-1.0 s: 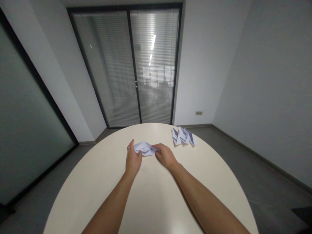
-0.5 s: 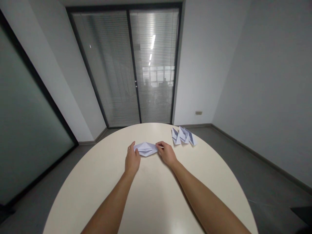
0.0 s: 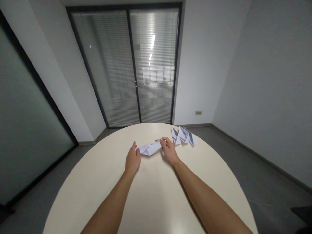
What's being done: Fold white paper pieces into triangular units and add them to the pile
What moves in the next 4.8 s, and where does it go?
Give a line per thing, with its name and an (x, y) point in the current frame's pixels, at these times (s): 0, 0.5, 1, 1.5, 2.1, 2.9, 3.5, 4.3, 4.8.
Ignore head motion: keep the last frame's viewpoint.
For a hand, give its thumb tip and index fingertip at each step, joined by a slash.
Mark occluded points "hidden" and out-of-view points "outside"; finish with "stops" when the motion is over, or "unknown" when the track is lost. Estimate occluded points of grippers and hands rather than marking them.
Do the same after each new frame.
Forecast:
left hand: (138, 148)/(136, 142) (146, 152)/(148, 145) (146, 156)/(148, 152) (146, 151)/(148, 152) (139, 148)/(141, 147) (137, 152)/(141, 149) (133, 151)/(132, 142) (136, 151)/(131, 140) (142, 153)/(143, 148)
right hand: (160, 140)/(160, 141) (166, 136)/(166, 139) (164, 137)/(163, 140) (163, 137)/(160, 141) (158, 147)/(153, 147) (156, 153)/(151, 152) (159, 142)/(158, 144) (167, 137)/(167, 140) (165, 138)/(165, 140)

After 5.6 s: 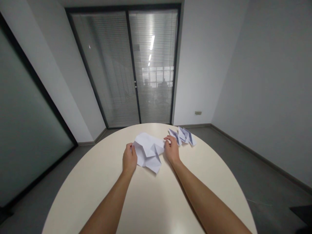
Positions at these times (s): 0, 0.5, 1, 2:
white folded paper sheet: (149, 151) (146, 152) (143, 157) (141, 164)
left hand: (133, 146)/(134, 145) (130, 147)/(131, 145) (127, 150)/(128, 147) (136, 153)/(135, 146)
right hand: (166, 141)/(165, 139) (157, 145)/(157, 145) (157, 144)/(156, 155) (151, 159)/(152, 151)

